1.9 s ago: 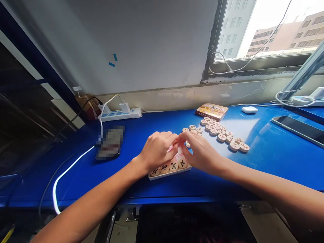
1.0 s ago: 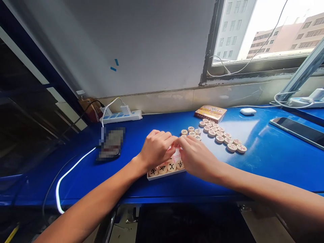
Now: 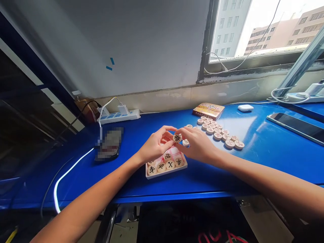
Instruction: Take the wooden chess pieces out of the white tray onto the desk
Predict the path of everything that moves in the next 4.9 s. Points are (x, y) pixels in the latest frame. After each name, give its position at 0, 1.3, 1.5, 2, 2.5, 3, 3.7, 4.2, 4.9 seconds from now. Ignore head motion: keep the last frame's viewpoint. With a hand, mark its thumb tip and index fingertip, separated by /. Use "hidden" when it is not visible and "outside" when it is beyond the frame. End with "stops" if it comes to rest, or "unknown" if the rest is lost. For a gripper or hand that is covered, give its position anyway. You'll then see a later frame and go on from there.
right hand: (178, 142)/(177, 139) (177, 142)/(171, 137) (176, 142)/(171, 138) (177, 140)/(173, 135) (177, 143)/(173, 137) (177, 143)/(171, 140) (175, 142)/(176, 140) (174, 145)/(169, 140) (176, 143)/(172, 139)

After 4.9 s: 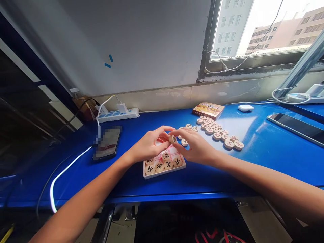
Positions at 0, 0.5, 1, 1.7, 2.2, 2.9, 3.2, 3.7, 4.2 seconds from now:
left hand: (172, 144)/(177, 132) (172, 143)/(176, 132) (170, 144)/(176, 128) (173, 143)/(176, 130) (172, 144)/(175, 126) (173, 145)/(177, 127) (174, 146)/(177, 127) (172, 143)/(176, 124) (176, 138)/(177, 128)
right hand: (175, 143)/(171, 138) (177, 144)/(170, 141) (174, 138)/(173, 136) (176, 139)/(172, 136) (176, 133)/(176, 136) (177, 136)/(175, 139) (174, 136)/(176, 140) (177, 143)/(175, 135) (177, 142)/(173, 138)

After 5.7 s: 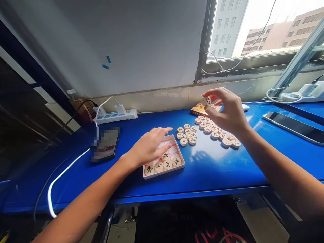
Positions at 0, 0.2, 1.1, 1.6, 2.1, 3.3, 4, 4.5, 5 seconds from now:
round wooden chess piece with black character: (207, 101) (205, 118) (199, 128) (197, 133) (196, 137) hidden hidden hidden hidden
round wooden chess piece with black character: (165, 156) (165, 156) (164, 153) (163, 152) (163, 153) (172, 144) (175, 150) stops
left hand: (171, 145)/(173, 132) (168, 146)/(171, 135) (163, 152)/(165, 152) (164, 156)/(161, 155) (164, 156)/(162, 155) (169, 146)/(173, 140) (172, 152)/(176, 147) stops
right hand: (207, 106)/(202, 99) (203, 123)/(202, 122) unknown

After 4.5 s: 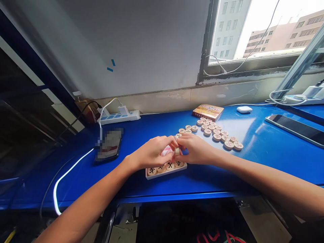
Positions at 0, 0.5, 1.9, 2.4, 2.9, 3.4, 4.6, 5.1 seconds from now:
round wooden chess piece with black character: (177, 152) (177, 151) (175, 148) (174, 149) (175, 147) (174, 147) (174, 139) (175, 138)
left hand: (172, 154)/(177, 150) (172, 155)/(176, 149) (171, 151)/(173, 148) (162, 146)/(170, 148) (171, 151)/(172, 151) (173, 152)/(169, 157) (174, 144)/(177, 137) (173, 144)/(175, 136)
right hand: (174, 159)/(179, 153) (174, 158)/(181, 153) (176, 153)/(176, 149) (176, 153)/(175, 150) (177, 152)/(176, 148) (177, 152)/(177, 150) (176, 141)/(176, 140) (176, 142)/(180, 149)

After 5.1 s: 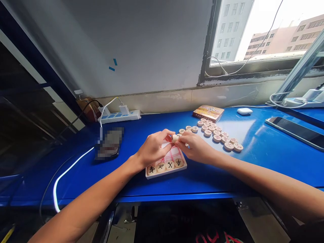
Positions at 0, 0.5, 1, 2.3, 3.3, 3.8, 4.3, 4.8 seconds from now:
round wooden chess piece with black character: (175, 138) (176, 140) (176, 139) (175, 141) (175, 141) (173, 137) (178, 139) (190, 151)
left hand: (173, 144)/(176, 136) (175, 146)/(181, 137) (173, 144)/(183, 135) (176, 140)/(176, 144) (175, 142)/(174, 146) (174, 143)/(174, 135) (176, 147)/(177, 137) (176, 155)/(178, 152)
right hand: (176, 142)/(180, 149) (176, 142)/(179, 144) (176, 141)/(182, 145) (176, 144)/(176, 138) (175, 145)/(175, 140) (176, 139)/(176, 139) (184, 140)/(183, 143) (194, 148)/(198, 150)

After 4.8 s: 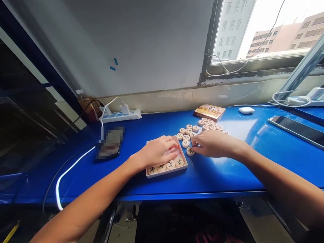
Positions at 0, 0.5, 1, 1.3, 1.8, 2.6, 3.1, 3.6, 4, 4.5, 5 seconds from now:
round wooden chess piece with black character: (179, 162) (179, 161) (177, 155) (175, 148) (175, 145) (176, 144) (175, 150) (175, 151) (175, 152) (176, 152) (191, 153)
left hand: (177, 154)/(178, 151) (179, 160)/(174, 156) (181, 159)/(176, 154) (176, 152)/(175, 149) (172, 147)/(179, 140) (172, 148)/(175, 143) (173, 153)/(175, 150) (174, 153)/(172, 152) (174, 153)/(172, 153) (174, 153)/(173, 152) (177, 161)/(174, 153)
right hand: (194, 147)/(199, 149) (187, 143)/(189, 143) (192, 138)/(181, 138) (189, 141)/(179, 142) (179, 148)/(176, 148) (179, 143)/(179, 145) (176, 146)/(180, 150) (176, 147)/(180, 151) (177, 147)/(180, 150) (176, 148)/(181, 151) (194, 148)/(198, 153)

